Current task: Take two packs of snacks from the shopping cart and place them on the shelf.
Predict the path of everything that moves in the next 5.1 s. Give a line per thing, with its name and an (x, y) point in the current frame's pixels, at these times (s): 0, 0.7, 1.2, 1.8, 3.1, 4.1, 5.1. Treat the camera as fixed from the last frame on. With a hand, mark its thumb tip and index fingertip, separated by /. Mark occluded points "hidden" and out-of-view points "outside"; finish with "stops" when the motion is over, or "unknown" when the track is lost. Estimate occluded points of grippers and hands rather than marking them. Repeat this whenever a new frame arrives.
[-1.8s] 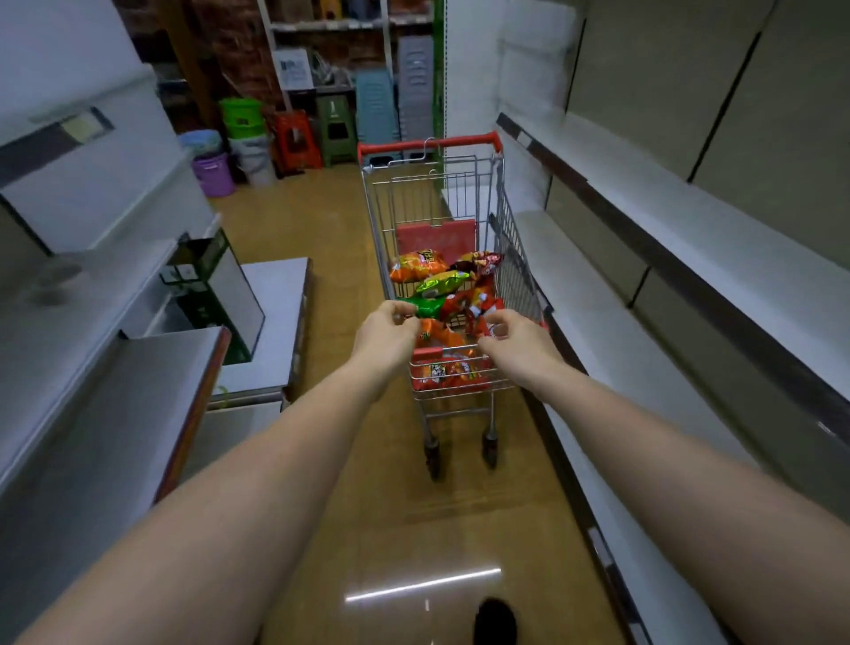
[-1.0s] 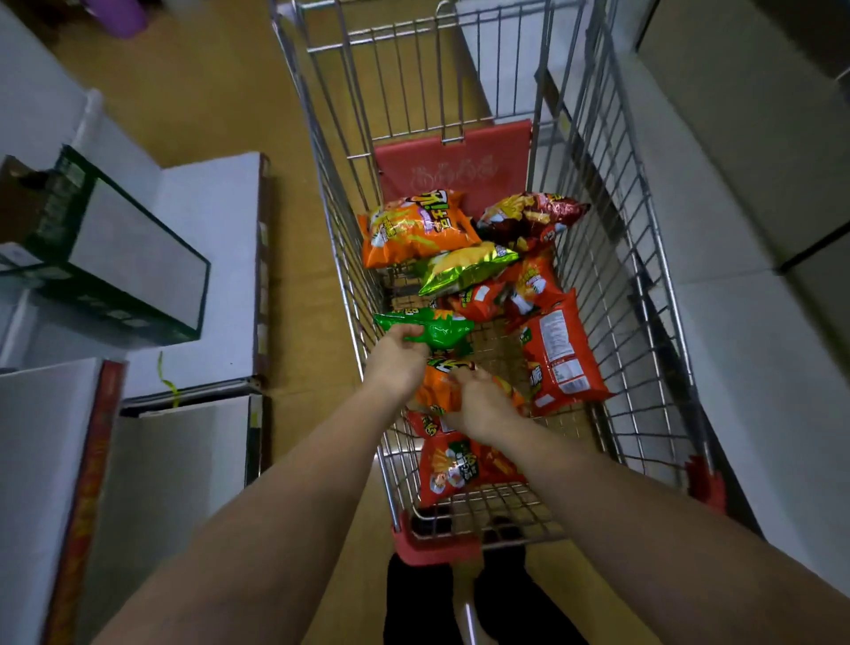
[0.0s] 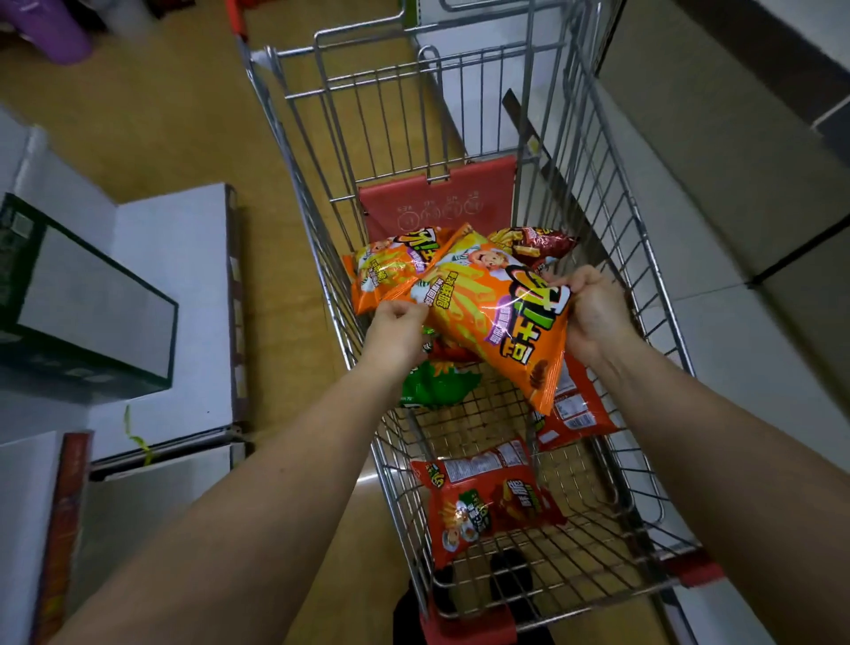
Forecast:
orange potato stick bag: (494, 313) (473, 319) (406, 245) outside hidden hidden hidden
dark green potato stick bag: (438, 383) (438, 383) (422, 383) (579, 215) hidden hidden hidden
left hand: (426, 300)/(423, 306) (451, 335)/(447, 297) (410, 262)/(365, 237) (522, 34)/outside unknown
right hand: (565, 306)/(570, 292) (486, 239)/(472, 214) (437, 379)/(439, 396) (613, 172)/(615, 178) unknown

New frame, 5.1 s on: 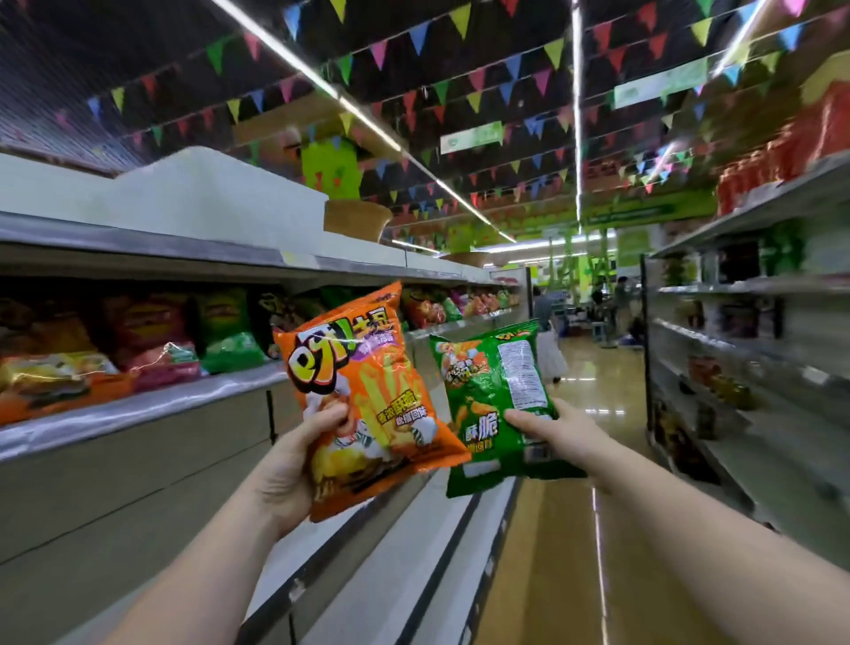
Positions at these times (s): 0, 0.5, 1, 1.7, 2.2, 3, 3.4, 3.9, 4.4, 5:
orange potato stick bag: (365, 399) (423, 340) (440, 316) (394, 308) (390, 310) (401, 308) stops
dark green potato stick bag: (502, 406) (489, 340) (483, 309) (459, 301) (460, 297) (464, 302) (466, 296) (448, 296) stops
left hand: (359, 429)/(376, 388) (417, 338)/(414, 340) (431, 311)/(430, 322) (390, 302)/(368, 309) (383, 311)/(374, 318) (437, 295)/(410, 292) (434, 296)/(414, 287) (421, 316)/(407, 290) (417, 305)/(405, 288) (410, 307)/(385, 307)
right hand: (501, 411)/(510, 405) (489, 337)/(499, 341) (479, 308)/(478, 320) (457, 299)/(451, 306) (444, 297)/(431, 304) (444, 301)/(434, 311) (441, 308)/(437, 308) (420, 309)/(417, 293) (414, 300)/(414, 286) (411, 305)/(406, 303)

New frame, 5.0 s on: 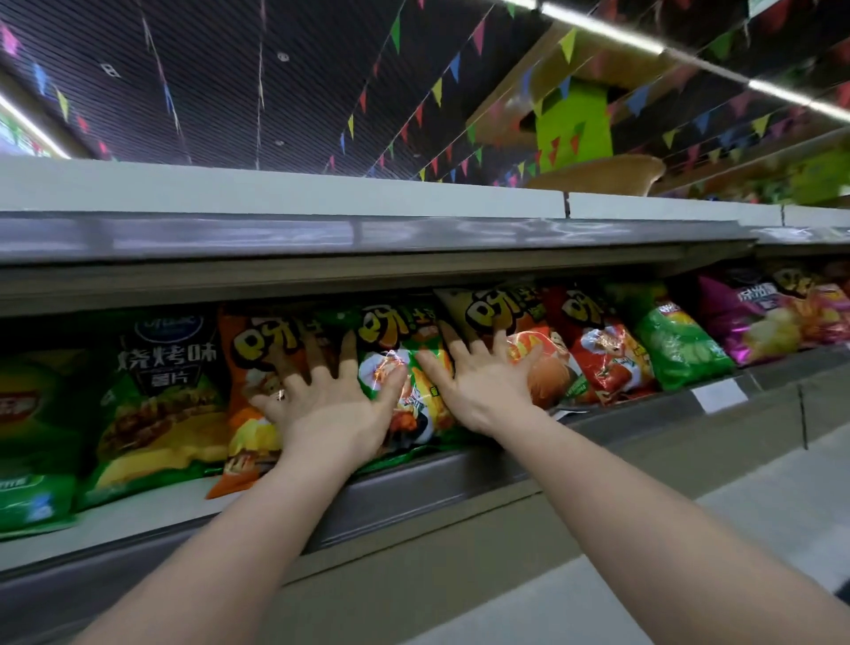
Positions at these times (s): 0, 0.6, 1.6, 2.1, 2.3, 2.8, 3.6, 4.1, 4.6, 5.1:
left hand: (400, 366)/(342, 361) (275, 378)/(235, 335) unknown
right hand: (423, 354)/(450, 341) (325, 369)/(329, 328) unknown

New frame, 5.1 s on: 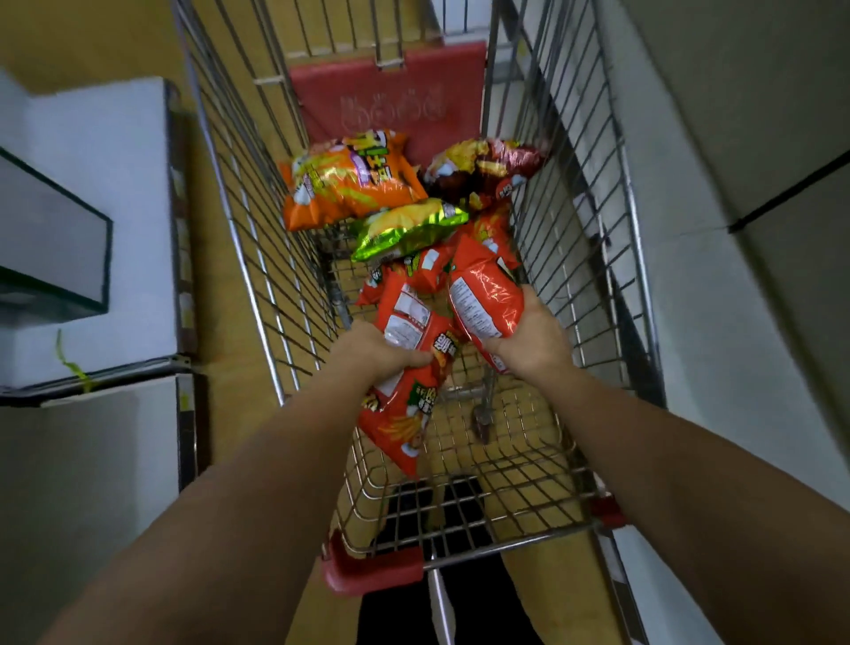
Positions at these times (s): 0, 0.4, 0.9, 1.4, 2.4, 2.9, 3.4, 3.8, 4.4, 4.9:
red tomato snack bag: (405, 366) (432, 33) hidden hidden hidden hidden hidden hidden hidden hidden
red tomato snack bag: (485, 299) outside hidden hidden hidden hidden hidden hidden hidden hidden
left hand: (440, 353)/(395, 346) (452, 46)/(360, 2) unknown
right hand: (477, 338)/(516, 286) (574, 59)/outside outside unknown

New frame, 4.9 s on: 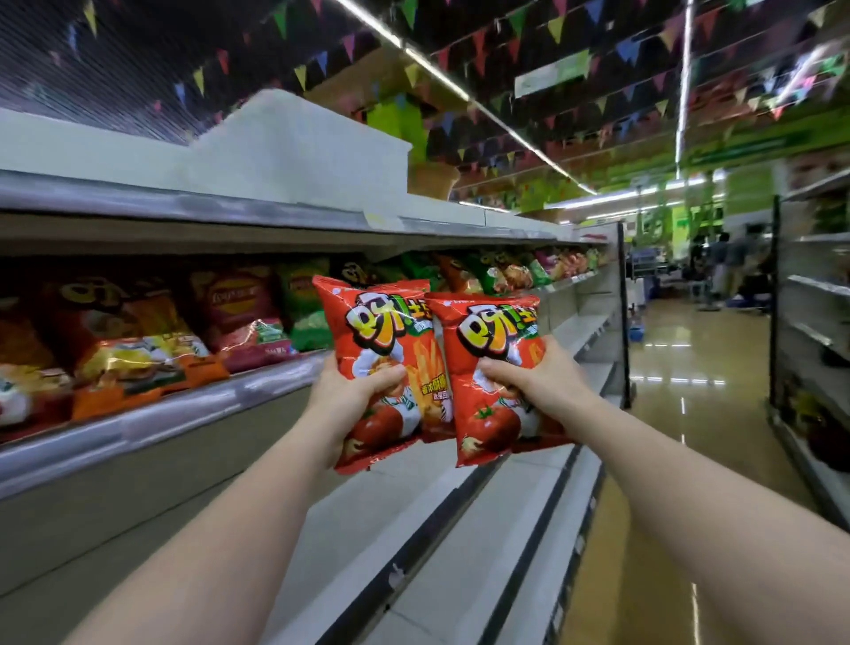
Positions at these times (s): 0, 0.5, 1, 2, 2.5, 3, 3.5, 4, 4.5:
red tomato snack bag: (388, 368) (483, 306) (478, 284) (459, 281) (463, 279) (457, 280) (457, 280) (457, 280) hidden
red tomato snack bag: (494, 372) (552, 326) (513, 293) (454, 281) (457, 281) (451, 281) (451, 281) (451, 281) hidden
left hand: (407, 371)/(382, 349) (495, 303)/(468, 296) (487, 278)/(467, 280) (470, 276)/(435, 283) (463, 265)/(433, 255) (460, 269)/(437, 260) (461, 267)/(442, 255) (420, 296)/(398, 288) outside
right hand: (470, 361)/(506, 348) (552, 309)/(561, 306) (519, 280)/(530, 276) (476, 272)/(479, 266) (477, 260)/(484, 244) (476, 262)/(478, 249) (472, 263)/(468, 248) (433, 290)/(414, 281) (350, 597)/(253, 595)

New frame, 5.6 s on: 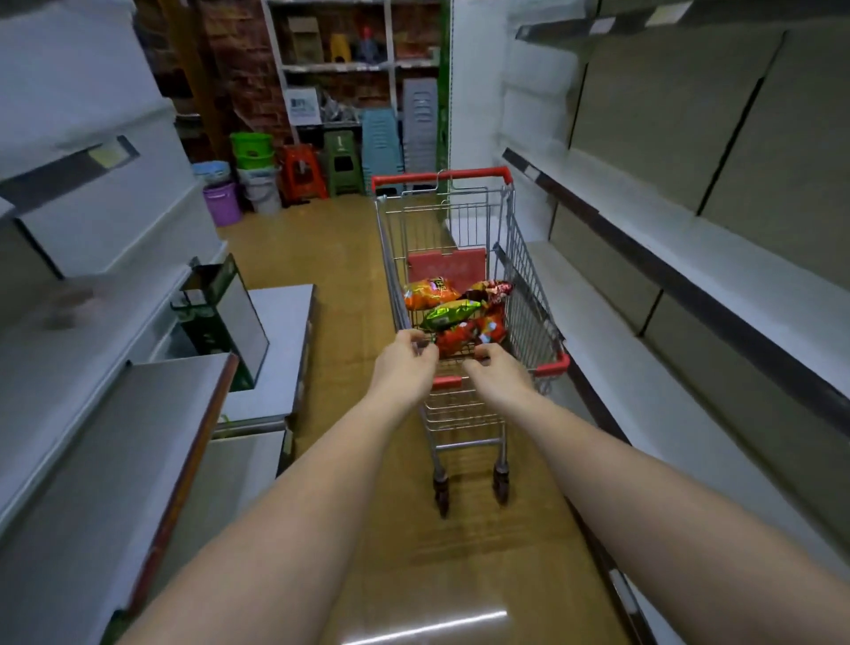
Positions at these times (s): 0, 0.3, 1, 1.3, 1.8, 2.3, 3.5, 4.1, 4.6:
orange potato stick bag: (429, 293) (429, 293) (429, 293) (434, 290) (431, 308) (439, 279) (557, 70) outside hidden
lime green cucumber chip bag: (452, 314) (452, 314) (452, 314) (452, 313) (447, 325) (453, 307) (646, 75) outside hidden
left hand: (433, 339)/(421, 329) (424, 281)/(418, 281) (442, 275)/(437, 276) (431, 278)/(428, 274) (438, 293)/(428, 281) (443, 267)/(436, 263) (515, 35)/(578, 66) outside unknown
right hand: (463, 355)/(472, 343) (458, 299)/(466, 300) (456, 293)/(462, 302) (461, 304)/(469, 315) (458, 304)/(465, 323) (473, 289)/(470, 300) (712, 72)/(699, 60) (845, 104)/outside unknown

